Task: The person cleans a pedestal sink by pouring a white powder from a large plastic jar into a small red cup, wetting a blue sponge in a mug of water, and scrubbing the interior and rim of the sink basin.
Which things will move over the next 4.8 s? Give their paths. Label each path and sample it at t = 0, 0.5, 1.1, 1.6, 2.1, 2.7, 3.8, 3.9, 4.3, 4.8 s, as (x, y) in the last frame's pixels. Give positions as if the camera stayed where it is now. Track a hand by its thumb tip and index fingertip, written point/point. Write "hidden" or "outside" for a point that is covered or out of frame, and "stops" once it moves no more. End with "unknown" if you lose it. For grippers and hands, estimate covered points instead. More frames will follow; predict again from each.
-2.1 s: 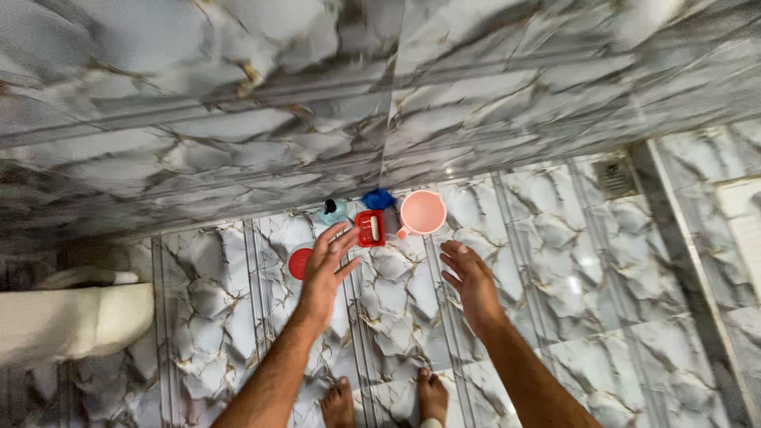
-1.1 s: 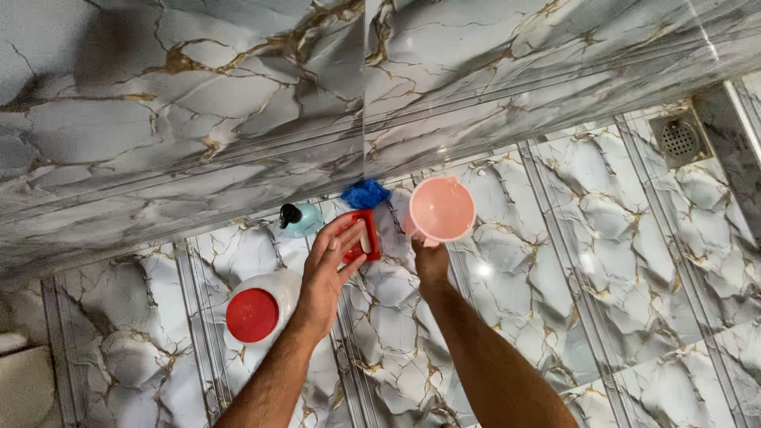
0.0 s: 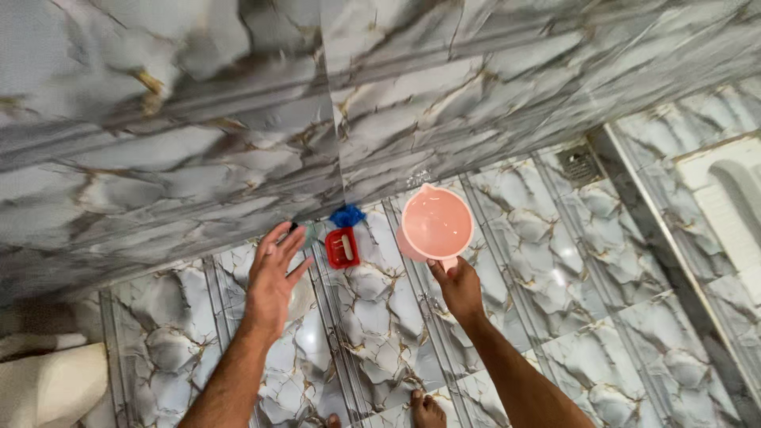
pink plastic mug: (435, 225) (492, 232) hidden hidden hidden hidden hidden hidden hidden hidden
right hand: (431, 260)/(438, 266) (517, 342)/(528, 326) unknown

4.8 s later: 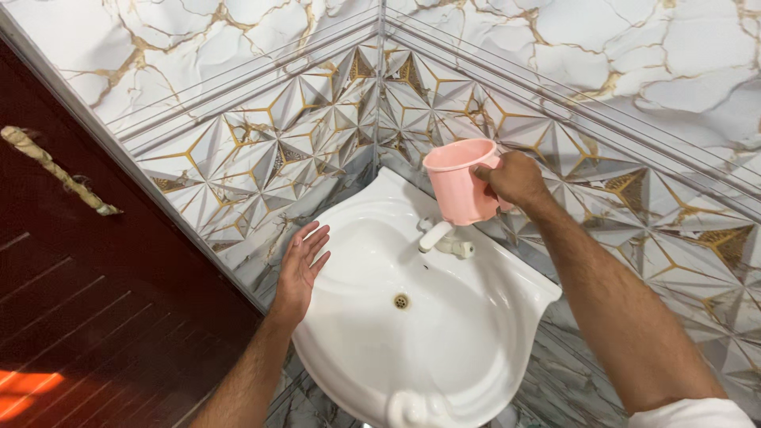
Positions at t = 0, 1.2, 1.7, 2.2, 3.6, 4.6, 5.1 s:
pink plastic mug: (464, 181) (402, 168) (392, 176) (363, 195) (288, 283) (326, 368) (353, 389)
left hand: (296, 237)/(315, 223) (233, 186)/(254, 176) (237, 192)/(255, 181) (221, 206)/(245, 193) (156, 299)/(189, 274) (175, 404)/(208, 364) (184, 406)/(217, 366)
right hand: (475, 171)/(491, 191) (404, 160)/(421, 170) (397, 167)/(414, 180) (366, 187)/(386, 202) (295, 279)/(323, 279) (333, 366)/(365, 362) (362, 392)/(391, 384)

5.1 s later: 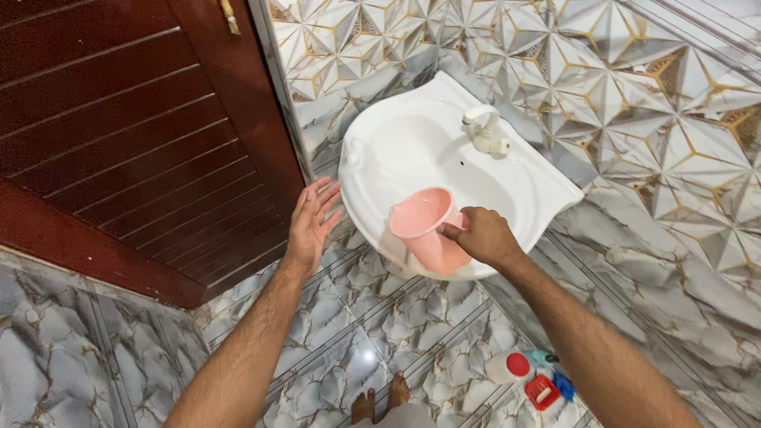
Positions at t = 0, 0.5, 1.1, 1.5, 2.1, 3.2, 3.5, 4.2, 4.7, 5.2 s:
pink plastic mug: (430, 229) (465, 246) (515, 258) (568, 270) (533, 250) (529, 198) (595, 223) (614, 201) (600, 145) (592, 128)
left hand: (308, 190)/(325, 179) (331, 187)/(349, 176) (389, 205)/(401, 195) (430, 216)/(437, 206) (389, 211)/(398, 198) (391, 141)/(404, 139) (430, 146)/(442, 144) (457, 142)/(461, 141) (446, 143)/(453, 139) (451, 141)/(456, 138)
right hand: (441, 230)/(463, 234) (478, 249)/(503, 256) (526, 257)/(547, 264) (576, 271)/(598, 278) (545, 250)/(567, 254) (538, 197)/(562, 205) (604, 220)/(627, 232) (623, 194)/(642, 207) (608, 140)/(632, 150) (597, 127)/(623, 131)

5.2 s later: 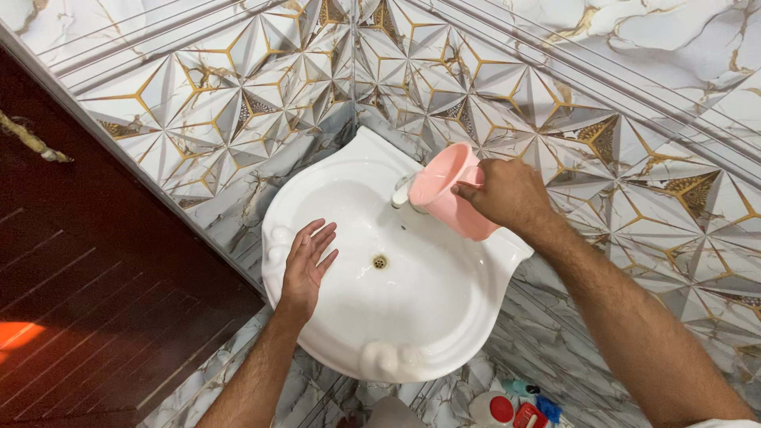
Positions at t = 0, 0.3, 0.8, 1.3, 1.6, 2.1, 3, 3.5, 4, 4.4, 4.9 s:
pink plastic mug: (453, 191) (458, 195) (509, 225) (493, 277) (444, 292) (378, 288) (352, 294) (359, 306) (348, 293) (364, 303) (355, 250)
left hand: (305, 236)/(321, 221) (306, 238)/(324, 222) (330, 240)/(348, 225) (311, 248)/(330, 233) (282, 264)/(299, 247) (256, 295)/(269, 278) (287, 291)/(276, 277) (292, 288)/(292, 275) (306, 278)/(305, 266) stops
right hand: (455, 193)/(484, 189) (466, 192)/(496, 193) (514, 218)/(540, 224) (503, 274)/(528, 282) (449, 288)/(472, 286) (386, 289)/(409, 285) (365, 297)/(384, 300) (376, 318)/(383, 309) (360, 293)/(370, 294) (368, 289)/(376, 293) (360, 244)/(369, 243)

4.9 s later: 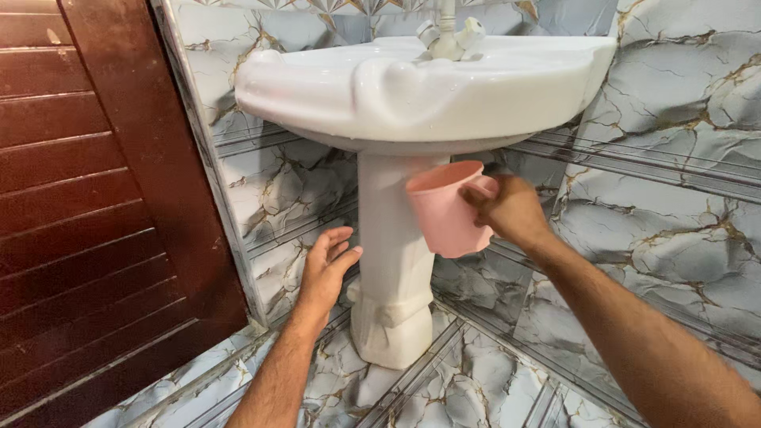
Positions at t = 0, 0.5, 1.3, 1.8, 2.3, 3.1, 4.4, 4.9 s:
pink plastic mug: (449, 209) (475, 321) (480, 309) (443, 221) (478, 301) (536, 328) (621, 320) outside
left hand: (357, 251)/(351, 231) (363, 253)/(355, 233) (363, 253)/(352, 232) (361, 254)/(351, 232) (341, 247)/(332, 227) (338, 231)/(327, 213) (558, 347)/(546, 319) outside
right hand: (466, 190)/(479, 196) (464, 276)/(483, 285) (467, 270)/(485, 275) (443, 206)/(464, 204) (465, 261)/(487, 268) (520, 283)/(541, 287) (711, 349)/(702, 337) outside

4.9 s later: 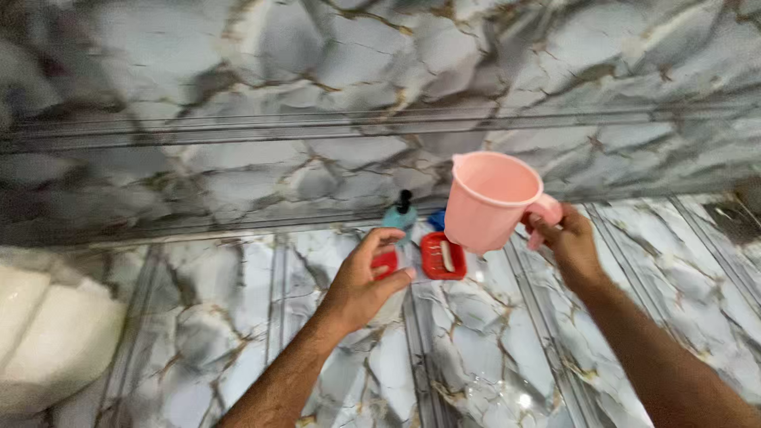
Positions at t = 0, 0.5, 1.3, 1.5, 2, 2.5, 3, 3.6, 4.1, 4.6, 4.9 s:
pink plastic mug: (491, 201) (499, 261) (515, 250) (515, 250) (515, 250) hidden hidden hidden hidden hidden hidden
large clear plastic jar of white powder: (386, 295) (386, 295) (386, 295) (387, 291) (366, 192) (234, 81) hidden hidden hidden hidden hidden
red jar lid: (380, 263) (380, 263) (380, 263) (390, 265) (415, 115) hidden hidden hidden hidden hidden hidden
left hand: (409, 276)/(398, 242) (473, 263)/(466, 233) (357, 250)/(347, 226) (330, 254)/(320, 231) (227, 241)/(219, 216) unknown
right hand: (534, 216)/(530, 210) (518, 286)/(531, 284) (383, 310)/(391, 237) (383, 303)/(390, 235) (370, 154)/(413, 34) unknown

